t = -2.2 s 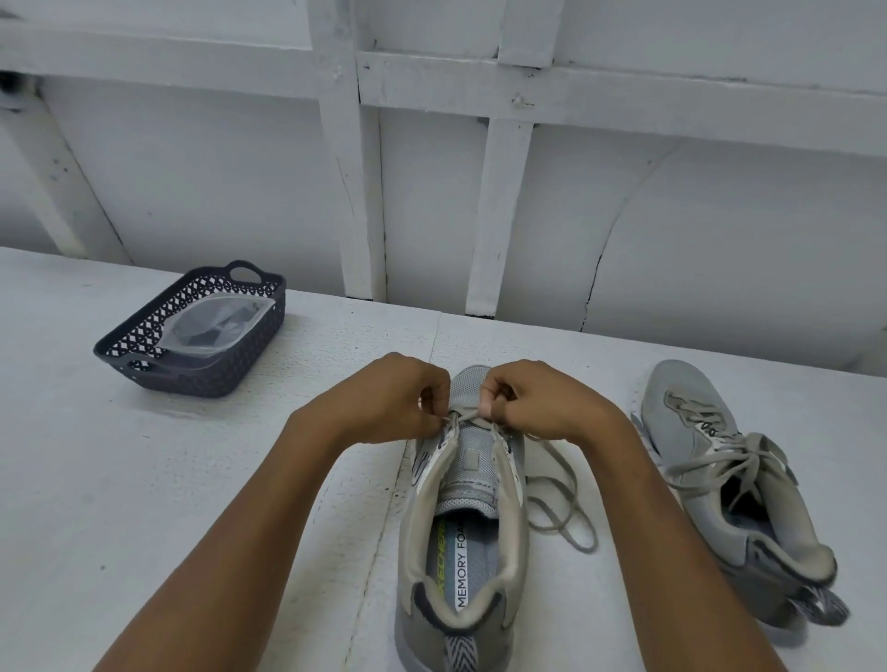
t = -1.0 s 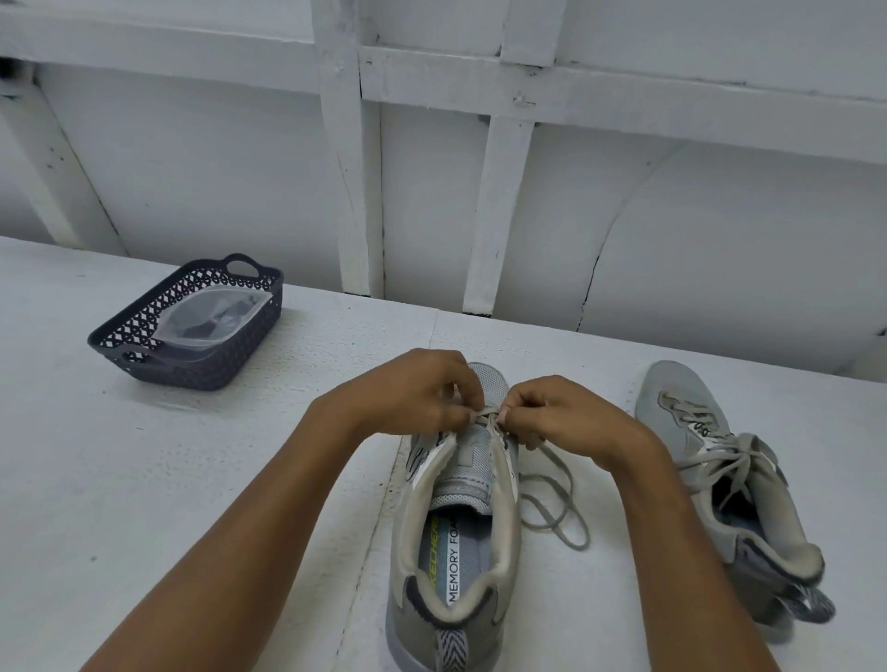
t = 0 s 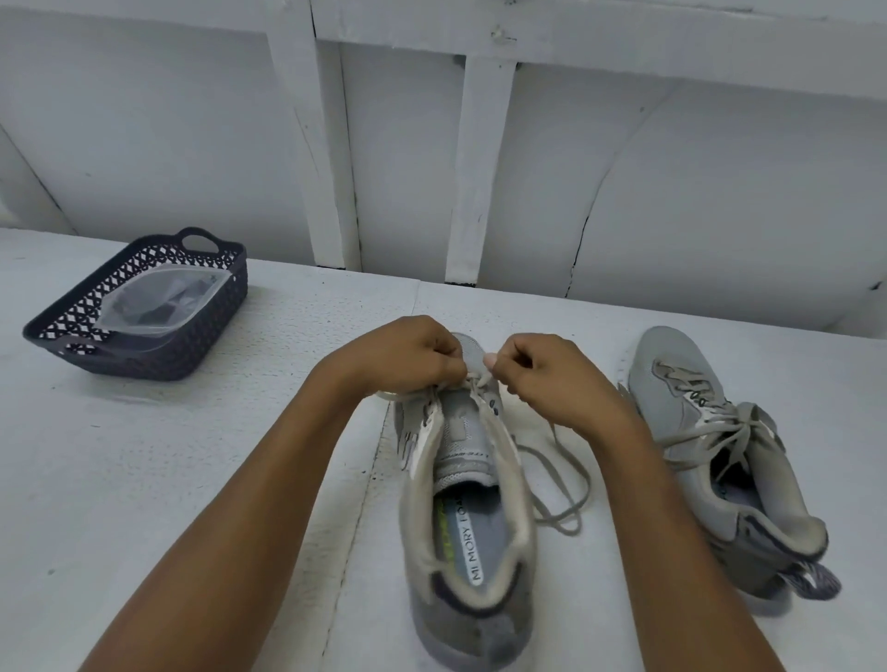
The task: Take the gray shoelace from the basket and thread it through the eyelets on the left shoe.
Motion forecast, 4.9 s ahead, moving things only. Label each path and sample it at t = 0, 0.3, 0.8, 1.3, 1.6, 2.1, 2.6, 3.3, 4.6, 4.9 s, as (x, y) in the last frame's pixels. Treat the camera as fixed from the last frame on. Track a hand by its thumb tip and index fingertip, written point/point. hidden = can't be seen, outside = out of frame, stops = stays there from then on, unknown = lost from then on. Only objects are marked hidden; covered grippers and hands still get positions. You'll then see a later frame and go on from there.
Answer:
gray shoelace: (516, 432) (510, 425) (519, 438) (518, 435) (509, 423) (496, 420) (482, 405) (451, 408) (477, 399) (478, 400)
gray sneaker: (466, 496) (466, 493) (450, 501) (450, 500) (450, 500) (449, 504) (448, 504) (452, 505) (460, 501) (456, 508)
left hand: (457, 371)/(445, 385) (445, 367)/(431, 381) (467, 389)/(458, 393) (467, 382)/(444, 386) (447, 368)/(450, 376) (419, 400)/(406, 406) (343, 340)/(341, 350) (324, 305)/(322, 315) (458, 400)/(445, 409) (459, 380)/(472, 388)
right hand: (483, 351)/(502, 379) (462, 369)/(477, 380) (473, 385)/(484, 399) (482, 393)/(487, 409) (487, 389)/(492, 394) (474, 389)/(488, 406) (499, 366)/(510, 374) (468, 406)/(482, 417) (508, 419)/(490, 418) (506, 419)/(488, 420)

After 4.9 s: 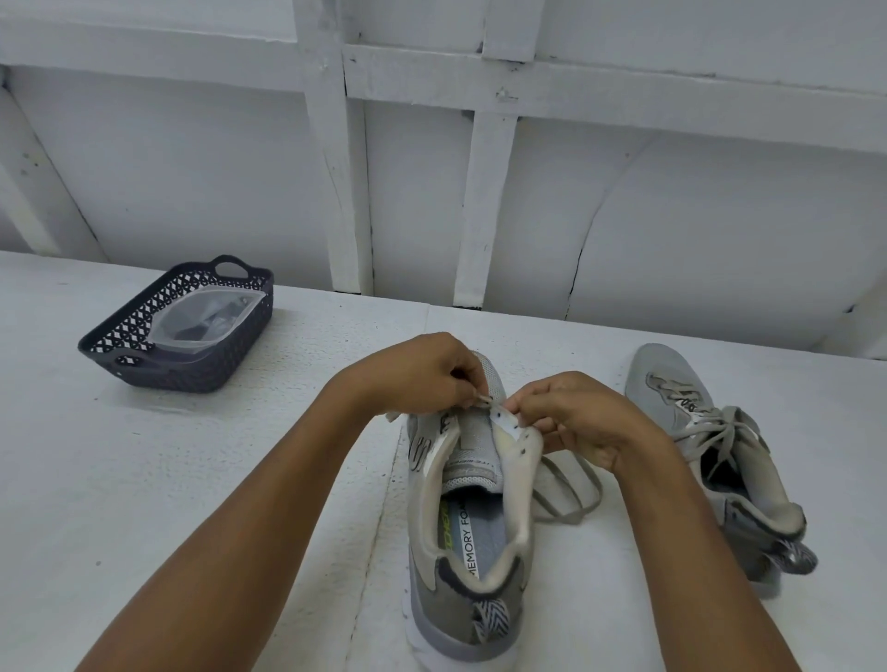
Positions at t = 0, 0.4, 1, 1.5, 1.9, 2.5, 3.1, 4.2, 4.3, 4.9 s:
gray shoelace: (488, 409) (493, 413) (501, 415) (496, 408) (517, 412) (526, 415) (540, 436) (539, 441) stops
left hand: (472, 387)/(483, 395) (483, 404)/(478, 412) (452, 383)/(461, 359) (419, 360)/(430, 339) (443, 405)/(439, 405) (449, 383)/(446, 372) (453, 379)/(469, 366) (484, 399)/(484, 397) (485, 412)/(485, 407) (488, 393)/(487, 405)
right hand: (515, 423)/(499, 423) (513, 423)/(498, 422) (515, 393)/(513, 404) (509, 399)/(523, 429) (549, 349)/(563, 371) (544, 355)/(548, 377) (520, 403)/(521, 414) (493, 395)/(503, 421) (490, 400)/(501, 416) (498, 401)/(499, 400)

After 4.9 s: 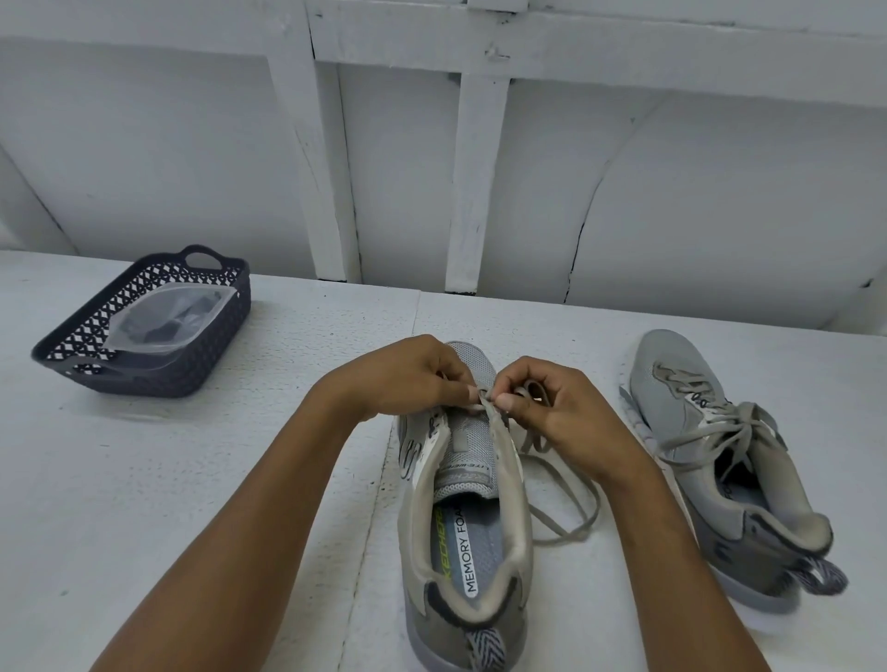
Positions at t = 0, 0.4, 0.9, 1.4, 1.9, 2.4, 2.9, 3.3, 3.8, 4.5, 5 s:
gray shoelace: (534, 443) (532, 446) (532, 450) (530, 452) (528, 436) (547, 434) (568, 424) (567, 406) (536, 389) (550, 420) (525, 390)
left hand: (482, 394)/(482, 407) (474, 416)/(470, 410) (476, 402)/(476, 405) (475, 399)/(471, 402) (450, 370)/(467, 371) (466, 352)/(479, 357) (548, 308)/(523, 337) (531, 321)/(524, 301) (462, 304)/(454, 325) (509, 321)/(514, 302) (440, 332)/(434, 345)
right hand: (494, 401)/(494, 401) (491, 383)/(497, 416) (493, 410)/(495, 411) (499, 398)/(504, 405) (521, 370)/(518, 378) (512, 327)/(528, 375) (562, 272)/(561, 321) (561, 266)/(584, 315) (550, 290)/(561, 330) (520, 323)/(521, 343) (576, 282)/(596, 315)

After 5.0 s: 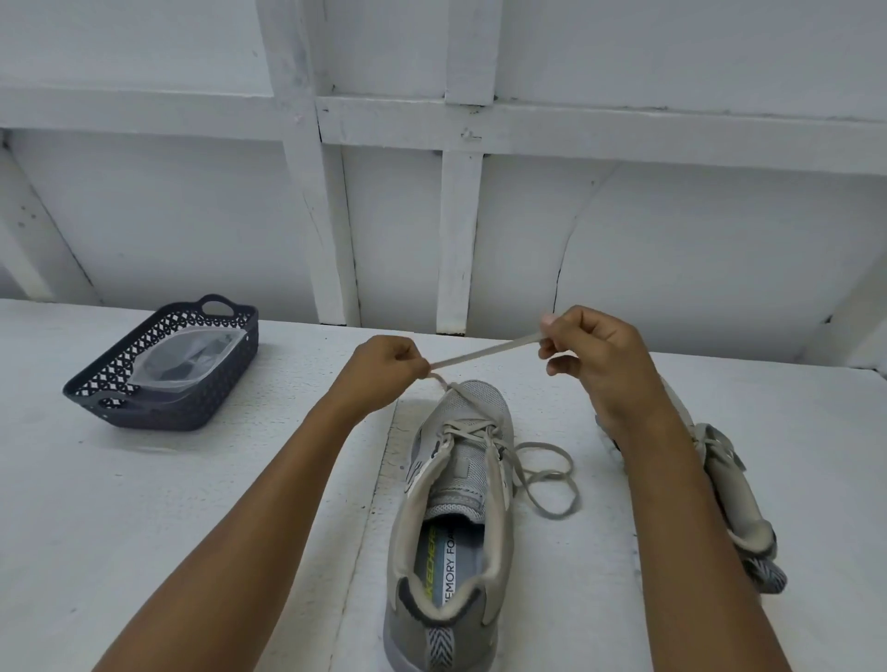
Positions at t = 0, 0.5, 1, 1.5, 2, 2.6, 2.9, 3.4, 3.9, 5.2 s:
gray shoelace: (502, 416) (500, 439) (481, 434) (452, 412) (444, 409) (462, 420) (455, 410) (451, 413) (447, 420) (432, 421)
gray sneaker: (452, 524) (452, 527) (451, 528) (455, 511) (456, 504) stops
left hand: (427, 366)/(422, 378) (471, 423)/(425, 441) (425, 427)/(421, 443) (418, 417)/(416, 434) (418, 417)/(414, 431) (412, 412)/(404, 423) (401, 353)/(400, 372) (410, 430)/(409, 431) (404, 390)/(403, 392) (419, 419)/(415, 433)
right hand: (538, 318)/(555, 345) (475, 378)/(499, 383) (466, 414)/(465, 415) (443, 415)/(436, 421) (431, 418)/(433, 412) (466, 417)/(485, 414) (466, 420)/(480, 426) (466, 421)/(480, 433) (472, 421)/(482, 435) (439, 418)/(447, 429)

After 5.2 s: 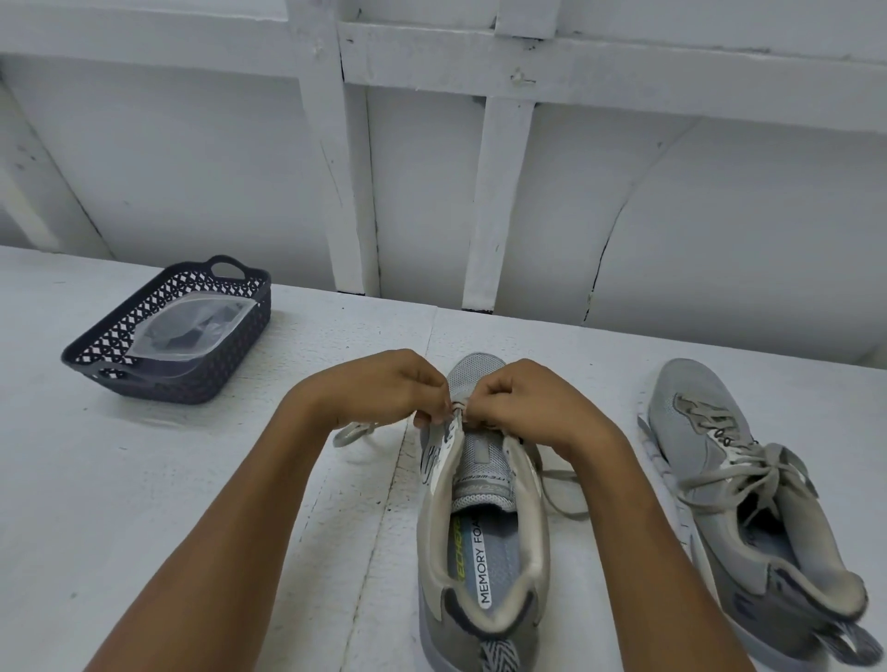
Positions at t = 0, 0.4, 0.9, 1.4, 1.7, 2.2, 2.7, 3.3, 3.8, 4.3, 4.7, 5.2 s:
gray shoelace: (457, 416) (451, 420) (444, 422) (462, 411) (469, 407) (465, 406) (462, 420) (513, 434) (515, 425) (506, 421) (497, 415) (502, 410)
gray sneaker: (482, 514) (482, 515) (482, 528) (484, 537) (486, 531) (486, 537) (488, 529) (483, 534) (481, 526) (484, 519) (484, 519) (493, 517)
left hand: (444, 414)/(439, 429) (428, 408)/(420, 429) (369, 392)/(365, 397) (414, 379)/(390, 388) (411, 382)/(400, 382) (416, 366)/(412, 371) (481, 386)/(480, 393) (517, 436)/(514, 422) (513, 436)/(510, 415) (470, 407)/(478, 383) (432, 358)/(438, 341) (445, 340)/(448, 332)
right hand: (465, 412)/(474, 426) (471, 413)/(477, 402) (481, 426)/(513, 429) (534, 440)/(543, 456) (544, 441)/(529, 443) (539, 439)/(550, 451) (547, 443)/(528, 445) (535, 432)/(523, 436) (527, 436)/(520, 436) (555, 384)/(559, 386) (525, 428)/(545, 450) (552, 361)/(572, 380)

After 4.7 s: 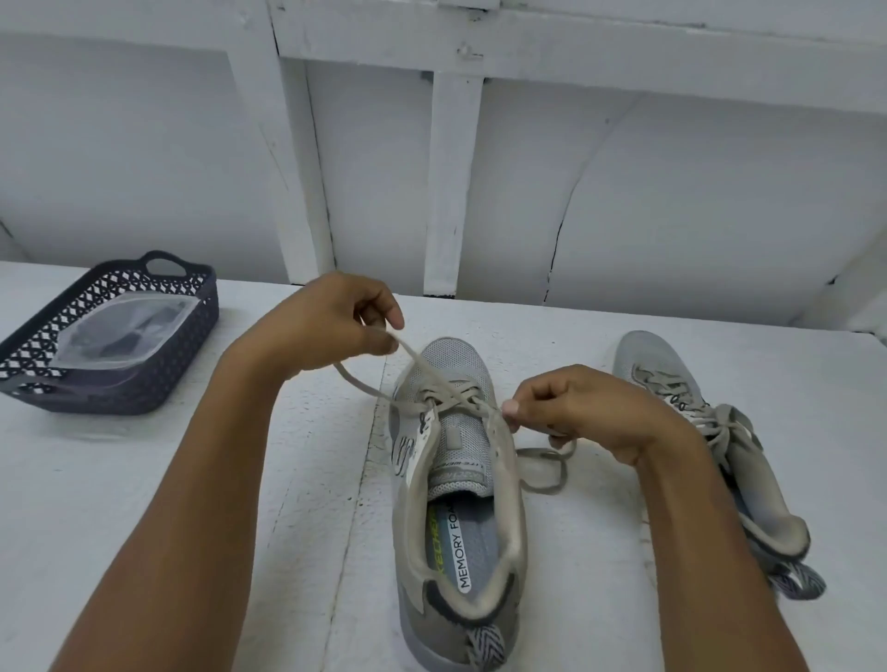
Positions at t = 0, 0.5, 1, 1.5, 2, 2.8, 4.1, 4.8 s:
gray shoelace: (464, 399) (469, 394) (474, 402) (481, 405) (509, 412) (508, 423) (504, 424) (511, 418)
left hand: (395, 347)/(400, 329) (407, 327)/(410, 319) (424, 366)/(424, 363) (444, 391)/(449, 388) (458, 398)/(456, 400) (470, 407)/(468, 408) (476, 388)/(454, 410) (461, 411)/(465, 410)
right hand: (493, 410)/(514, 430) (515, 341)/(536, 359) (501, 357)/(516, 379) (507, 422)/(498, 418) (522, 360)/(530, 372) (493, 413)/(497, 414) (495, 411)/(507, 416) (516, 403)/(514, 415)

